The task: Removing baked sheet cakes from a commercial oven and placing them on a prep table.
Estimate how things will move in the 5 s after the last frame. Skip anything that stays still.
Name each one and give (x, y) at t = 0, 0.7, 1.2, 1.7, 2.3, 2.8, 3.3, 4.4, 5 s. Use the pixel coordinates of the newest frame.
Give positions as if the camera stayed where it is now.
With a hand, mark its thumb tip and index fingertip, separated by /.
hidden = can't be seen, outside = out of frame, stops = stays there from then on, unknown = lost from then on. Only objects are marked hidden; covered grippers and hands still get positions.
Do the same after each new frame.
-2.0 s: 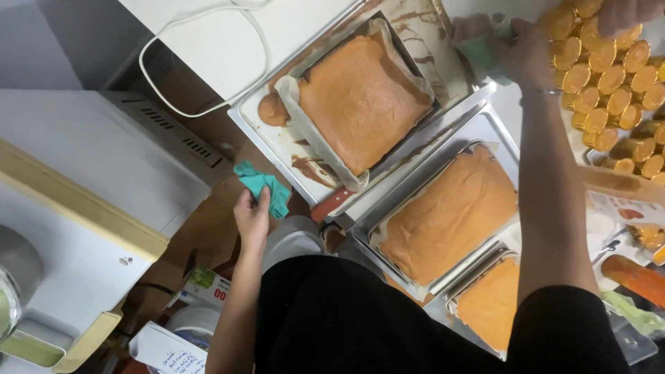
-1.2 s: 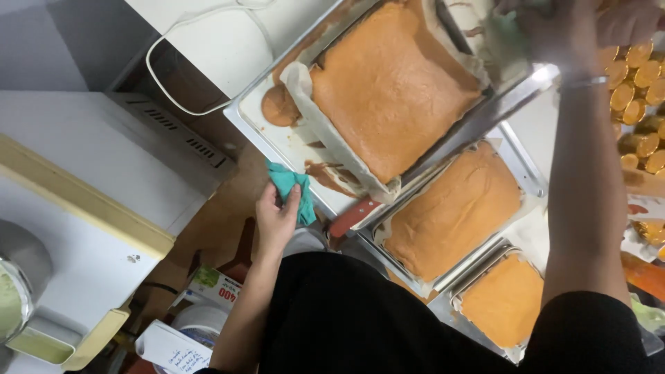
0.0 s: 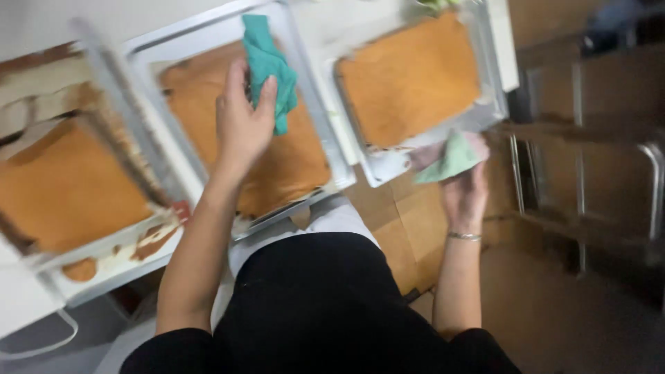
teal cloth: (269, 71) (373, 157) (374, 116) (383, 105) (379, 106) (367, 103) (387, 92) (357, 102) (368, 108)
pale green and pink cloth: (450, 157) (514, 78) (517, 84) (523, 93) (530, 83) (514, 82) (506, 79) (516, 71) (535, 63)
silver tray with light orange cake in pan: (409, 80) (403, 101) (426, 84) (440, 89) (433, 88) (421, 91) (426, 91) (433, 101) (450, 95)
left hand: (278, 91)/(265, 72) (378, 164)/(361, 161) (378, 128)/(363, 124) (384, 111)/(370, 108) (383, 119)/(371, 116) (369, 113)/(356, 110) (387, 102)/(378, 96) (365, 115)/(349, 111) (367, 111)/(359, 111)
right hand: (479, 162)/(461, 136) (509, 72)/(518, 71) (514, 81)/(521, 72) (520, 90)/(518, 84) (532, 78)/(528, 73) (518, 72)/(517, 70) (508, 62)/(500, 61) (508, 77)/(506, 79) (527, 66)/(521, 63)

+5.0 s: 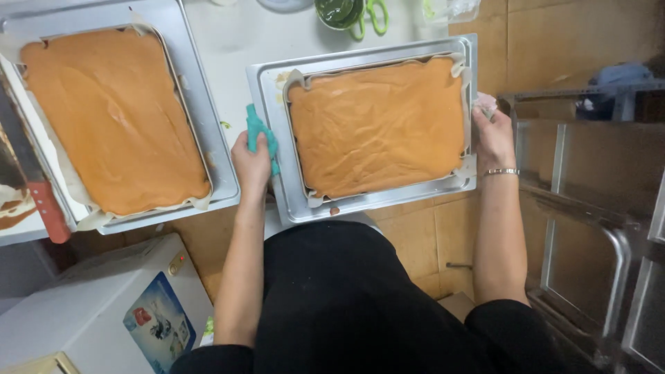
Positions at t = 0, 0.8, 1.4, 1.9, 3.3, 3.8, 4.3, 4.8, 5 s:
teal cloth: (260, 135) (261, 128) (257, 122) (282, 146) outside outside stops
pale green and pink cloth: (483, 107) (466, 103) (486, 116) (447, 130) outside outside stops
silver tray with light orange cake in pan: (375, 129) (366, 121) (376, 103) stops
left hand: (262, 136)/(259, 134) (261, 129)/(256, 132) (261, 134)/(251, 124) (256, 144)/(276, 125) outside outside (90, 229)/(34, 210) (105, 159)/(61, 136) (137, 138)/(104, 105)
right hand: (474, 108)/(470, 103) (456, 110)/(454, 111) (485, 115)/(484, 115) (489, 114)/(463, 94) (75, 354)/(70, 349) (87, 331)/(88, 325) (119, 168)/(95, 136) (147, 145)/(135, 109) (144, 138)/(134, 101)

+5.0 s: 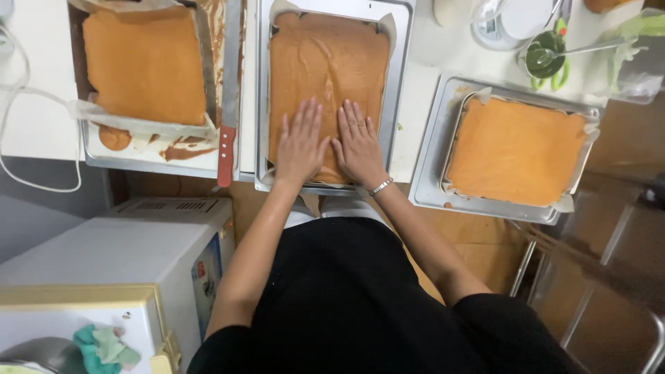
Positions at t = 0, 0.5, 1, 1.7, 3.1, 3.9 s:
large brown sheet cake on parchment: (327, 93) (327, 93) (327, 93) (327, 93) (332, 105) (335, 109)
left hand: (329, 137)/(316, 104) (345, 127)/(330, 89) (312, 132)/(299, 103) (280, 181)/(274, 183) (271, 190)/(268, 192) (271, 197)/(269, 197)
right hand: (335, 138)/(343, 107) (374, 143)/(389, 115) (401, 145)/(411, 130) (401, 49)/(407, 44) (407, 37)/(409, 41) (420, 36)/(420, 38)

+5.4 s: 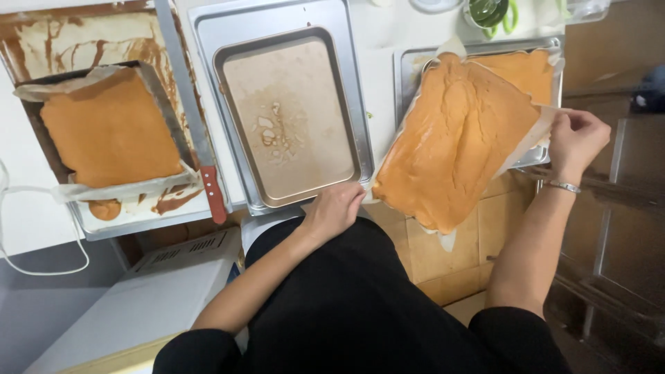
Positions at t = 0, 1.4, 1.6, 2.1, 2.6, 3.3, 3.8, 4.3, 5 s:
pale green and pink cloth: outside outside outside (107, 363) (187, 143) (210, 125) (127, 201) (218, 353) outside
large brown sheet cake on parchment: (455, 140) (436, 116) stops
champagne-colored rectangular baking pan: (292, 116) (292, 116) (292, 116) (292, 116) (292, 116) (244, 86) (150, 136) (183, 309) (283, 370)
left hand: (361, 196)/(358, 196) (118, 364)/outside outside outside (198, 163)/(196, 156) (187, 132)/(179, 123) (116, 219)/(97, 214) (211, 372)/(209, 369) outside
right hand: (565, 119)/(563, 114) (376, 73)/(363, 63) (279, 85)/(257, 81) (213, 178)/(203, 178) (266, 148)/(257, 145) (279, 141)/(271, 139) (247, 164)/(237, 163) (174, 292)/(165, 298) outside

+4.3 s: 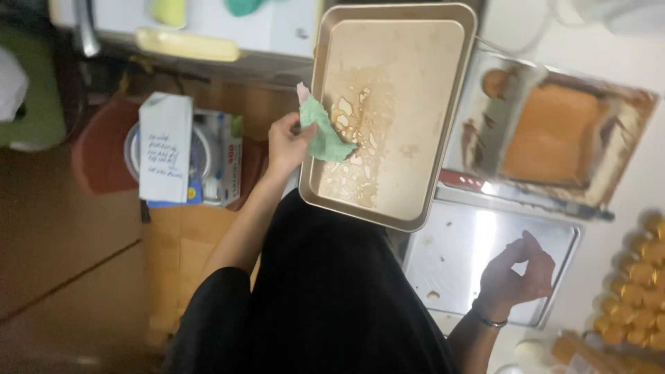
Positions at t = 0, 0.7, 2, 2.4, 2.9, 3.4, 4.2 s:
pale green and pink cloth: (322, 130) (155, 173) (267, 100) (411, 260) hidden hidden (446, 161)
large brown sheet cake on parchment: outside outside outside outside (457, 358) outside (557, 249)
champagne-colored rectangular baking pan: (387, 114) (198, 129) (217, 118) (217, 118) hidden hidden hidden
left hand: (315, 124)/(315, 120) (152, 177)/(151, 178) (254, 113)/(255, 105) (435, 253)/(419, 246) (460, 306)/(459, 301) (480, 308)/(479, 307) (486, 169)/(486, 158)
right hand: (522, 242)/(521, 231) (374, 177)/(367, 171) (372, 233)/(377, 226) outside outside outside (496, 280)/(492, 278)

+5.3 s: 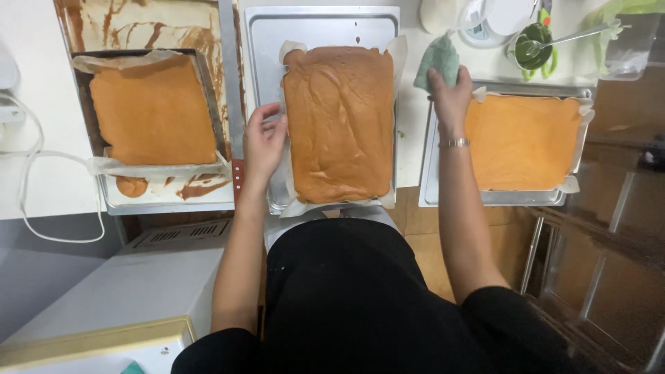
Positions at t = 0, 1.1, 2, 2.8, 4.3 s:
large brown sheet cake on parchment: (340, 125) (344, 120) (330, 137) (337, 128) (348, 117)
left hand: (288, 119)/(281, 104) (280, 87)/(278, 92) (275, 78)/(276, 81) (283, 51)/(283, 52) (293, 106)/(287, 112)
right hand: (429, 72)/(439, 66) (409, 84)/(411, 85) (393, 63)/(397, 44) (394, 53)/(393, 52) (355, 35)/(358, 34)

